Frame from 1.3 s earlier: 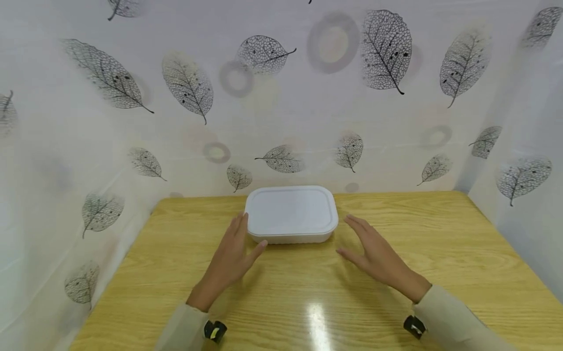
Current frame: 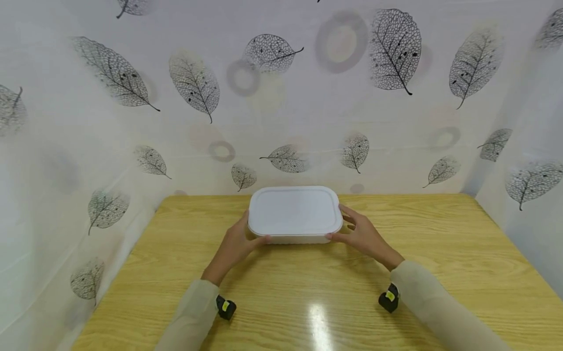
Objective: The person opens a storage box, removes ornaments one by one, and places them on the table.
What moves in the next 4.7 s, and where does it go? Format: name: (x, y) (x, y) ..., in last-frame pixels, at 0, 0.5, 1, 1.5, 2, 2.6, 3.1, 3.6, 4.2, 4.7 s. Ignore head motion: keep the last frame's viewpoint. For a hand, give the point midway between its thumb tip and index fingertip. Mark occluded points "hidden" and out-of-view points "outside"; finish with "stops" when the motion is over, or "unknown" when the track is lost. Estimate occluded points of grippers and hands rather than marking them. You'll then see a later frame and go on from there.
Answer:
white plastic lid: (296, 211) (295, 210) (295, 210) (294, 209) (294, 207) (294, 223) (297, 243) (300, 263) (301, 284) (301, 282)
left hand: (260, 222) (259, 222) (258, 222) (258, 221) (256, 221) (254, 238) (250, 264) (251, 287) (251, 307) (255, 301)

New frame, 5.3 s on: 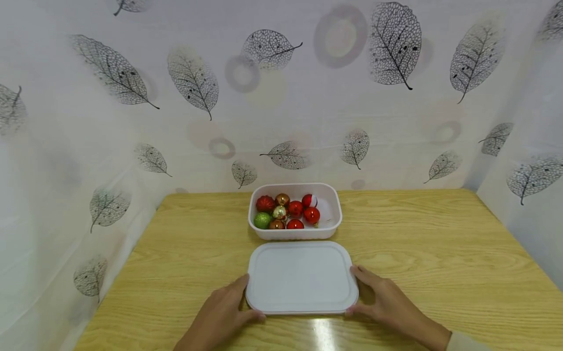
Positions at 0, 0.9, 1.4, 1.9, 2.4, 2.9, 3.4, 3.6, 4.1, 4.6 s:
left hand: (257, 296) (256, 285) (245, 238) (248, 221) (250, 221) stops
right hand: (349, 291) (349, 284) (346, 244) (330, 223) (318, 214) (313, 213) (311, 215) stops

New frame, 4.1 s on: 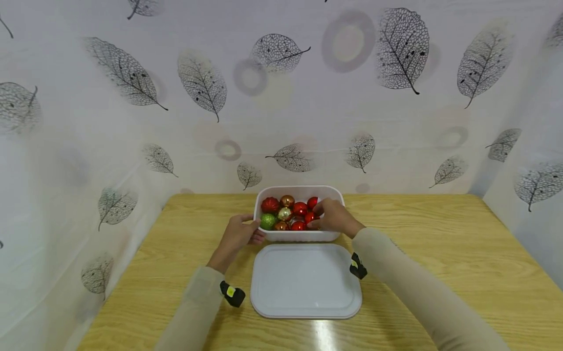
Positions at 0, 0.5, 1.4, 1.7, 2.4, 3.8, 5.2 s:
shiny red ball ornament: (312, 218) (314, 217) (326, 201) (340, 196) (365, 197) (370, 218) (369, 220)
right hand: (311, 221) (313, 218) (325, 203) (338, 196) (363, 196) (368, 217) (360, 200)

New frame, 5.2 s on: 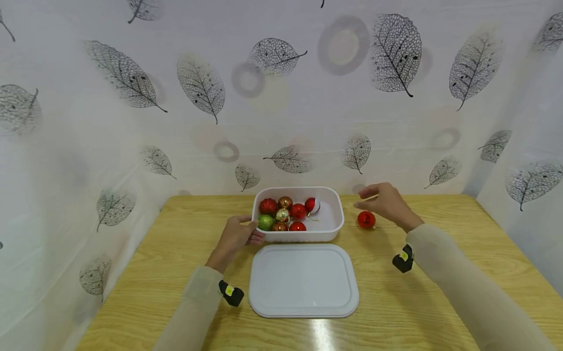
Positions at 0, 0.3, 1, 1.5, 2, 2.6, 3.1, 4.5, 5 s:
red and white ornament: (312, 205) (312, 205) (312, 205) (312, 205) (311, 204) (311, 204) (312, 203) (333, 189) (350, 186)
right hand: (357, 200) (344, 200) (322, 204) (316, 204) (314, 202) (311, 204) (311, 204) (331, 191) (348, 189)

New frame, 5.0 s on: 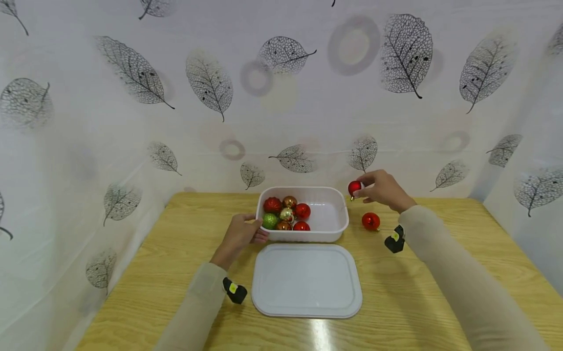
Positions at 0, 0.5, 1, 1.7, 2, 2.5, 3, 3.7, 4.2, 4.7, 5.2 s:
red and white ornament: (356, 187) (375, 188) (391, 197) (390, 215) stops
right hand: (354, 190) (373, 190) (389, 197) (390, 214) (389, 215) (390, 216) (392, 213) (381, 203) (360, 197) (338, 199) (319, 207)

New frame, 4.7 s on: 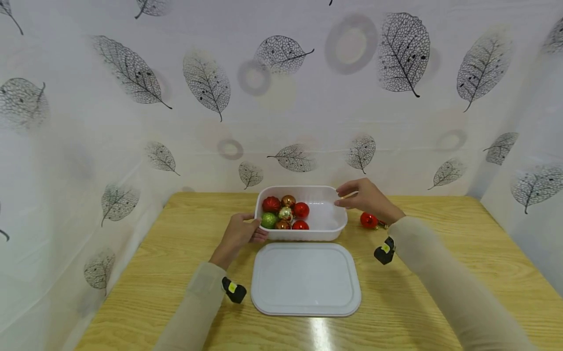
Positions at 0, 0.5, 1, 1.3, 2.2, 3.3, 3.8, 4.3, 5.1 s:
shiny red ball ornament: (301, 210) (301, 210) (301, 210) (301, 209) (301, 208) (304, 205) (310, 200) (317, 195) (340, 189)
right hand: (336, 198) (318, 206) (308, 209) (306, 210) (301, 211) (303, 208) (308, 202) (316, 196) (339, 190)

